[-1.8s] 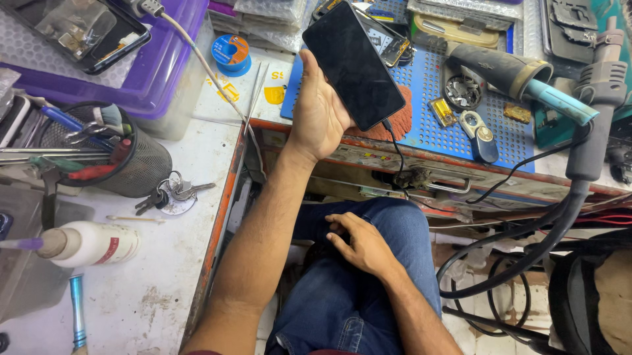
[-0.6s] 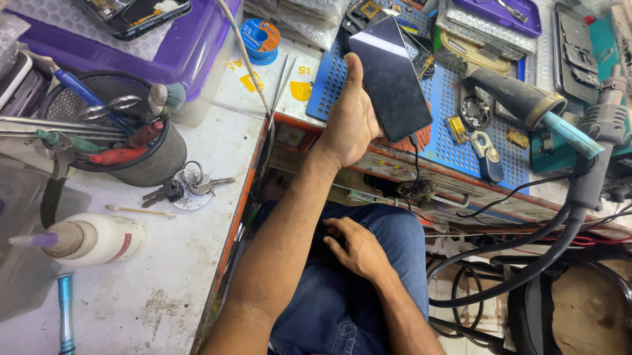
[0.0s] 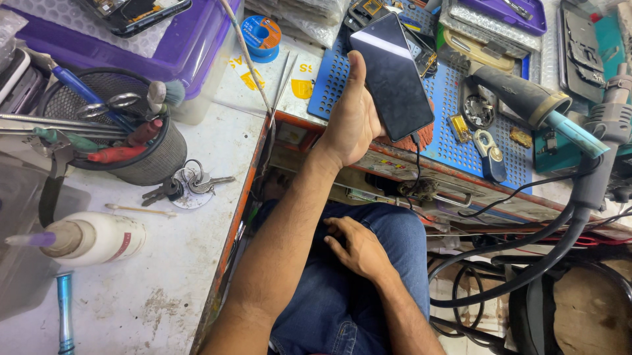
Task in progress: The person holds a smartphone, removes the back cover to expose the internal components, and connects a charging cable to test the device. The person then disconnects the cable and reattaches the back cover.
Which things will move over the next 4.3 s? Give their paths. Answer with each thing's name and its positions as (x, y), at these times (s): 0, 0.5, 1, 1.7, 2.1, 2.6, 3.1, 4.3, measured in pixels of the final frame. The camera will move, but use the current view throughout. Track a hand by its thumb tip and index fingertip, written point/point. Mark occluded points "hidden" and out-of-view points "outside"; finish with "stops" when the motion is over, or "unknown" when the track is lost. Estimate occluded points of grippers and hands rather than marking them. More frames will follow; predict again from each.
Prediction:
black charging cable: (419, 166) (416, 165) (417, 166) (420, 170) (433, 161) stops
left hand: (350, 59)/(395, 58) (351, 61)/(391, 53) (352, 60)/(395, 57) (344, 53)/(393, 61) (339, 51)/(382, 51) (326, 57)/(376, 51) stops
right hand: (327, 240)/(326, 222) (327, 240)/(326, 222) (327, 240)/(326, 222) (432, 165)/(451, 148) (416, 146)/(422, 138) (415, 147)/(418, 138) (416, 147)/(419, 139) (410, 151)/(414, 142)

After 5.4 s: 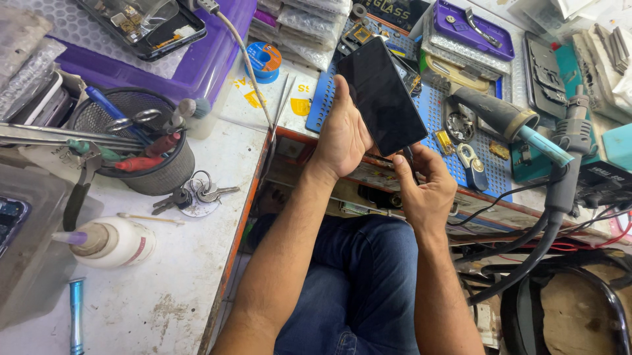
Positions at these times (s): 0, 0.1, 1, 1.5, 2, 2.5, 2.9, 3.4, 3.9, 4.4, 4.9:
black smartphone with exposed back: (382, 96) (381, 95) (341, 115) (340, 116) (342, 117) (340, 116) (341, 118) (342, 119) (351, 110) stops
black charging cable: (414, 173) (414, 174) (388, 187) (378, 174) (375, 172) (384, 185) (382, 183) (386, 188) hidden hidden hidden
left hand: (335, 78)/(376, 76) (335, 77)/(380, 76) (316, 81)/(365, 70) (317, 83)/(365, 71) (321, 82)/(368, 72) (321, 82)/(368, 71) (325, 81)/(369, 73) (330, 82)/(369, 75) (327, 86)/(375, 75) (340, 90)/(372, 77) (344, 90)/(378, 79)
right hand: (399, 158)/(413, 144) (398, 160)/(410, 143) (366, 174)/(377, 159) (380, 180)/(393, 160) (373, 176)/(391, 150) (354, 183)/(382, 146) (351, 177)/(379, 150) (355, 186)/(388, 139) (338, 144)/(356, 100) (338, 145)/(349, 107) (341, 142)/(350, 107)

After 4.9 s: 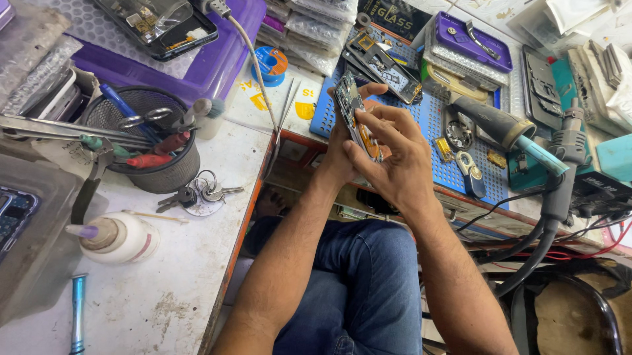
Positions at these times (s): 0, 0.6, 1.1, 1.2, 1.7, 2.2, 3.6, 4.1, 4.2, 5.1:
black smartphone with exposed back: (357, 118) (355, 117) (386, 107) (392, 109) (418, 109) (399, 130) (445, 171) stops
black charging cable: hidden hidden (415, 185) (417, 188) (412, 190) (419, 199) hidden hidden hidden hidden
left hand: (351, 97)/(383, 88) (357, 105)/(379, 91) (360, 95)/(388, 92) (370, 96)/(391, 92) (397, 117)/(409, 95) (394, 110)/(391, 91) (405, 158)/(425, 158) stops
right hand: (347, 147)/(357, 113) (346, 153)/(361, 112) (403, 113)/(407, 106) (416, 106)/(414, 104) (444, 108)/(428, 107) (417, 127)/(415, 121) (442, 184)/(448, 174) stops

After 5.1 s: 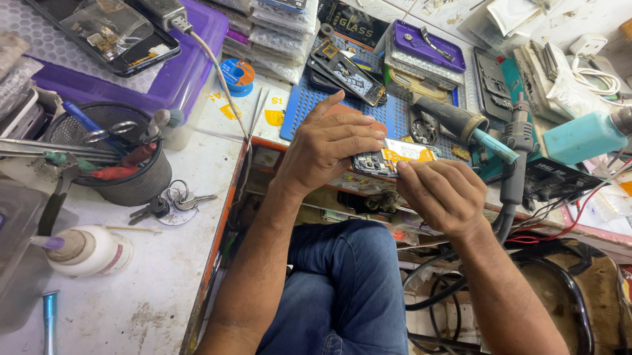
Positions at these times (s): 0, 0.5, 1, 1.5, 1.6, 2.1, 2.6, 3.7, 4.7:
black smartphone with exposed back: (397, 158) (397, 158) (412, 107) (373, 94) (368, 86) (340, 77) (347, 82) stops
black charging cable: hidden hidden (405, 194) (380, 178) (375, 175) (366, 166) (367, 173) (366, 170) (362, 148)
left hand: (365, 148)/(380, 144) (364, 146)/(380, 140) (384, 137)/(380, 110) (361, 124)/(367, 116) (356, 119)/(361, 109) (335, 107)/(338, 100) (338, 113)/(339, 107) stops
right hand: (398, 171)/(400, 162) (400, 168)/(403, 159) (428, 114)/(432, 106) (406, 110)/(393, 106) (403, 121)/(393, 116) (407, 134)/(402, 130) (405, 140)/(406, 135) (399, 143)/(403, 135) (499, 278)/(446, 184)

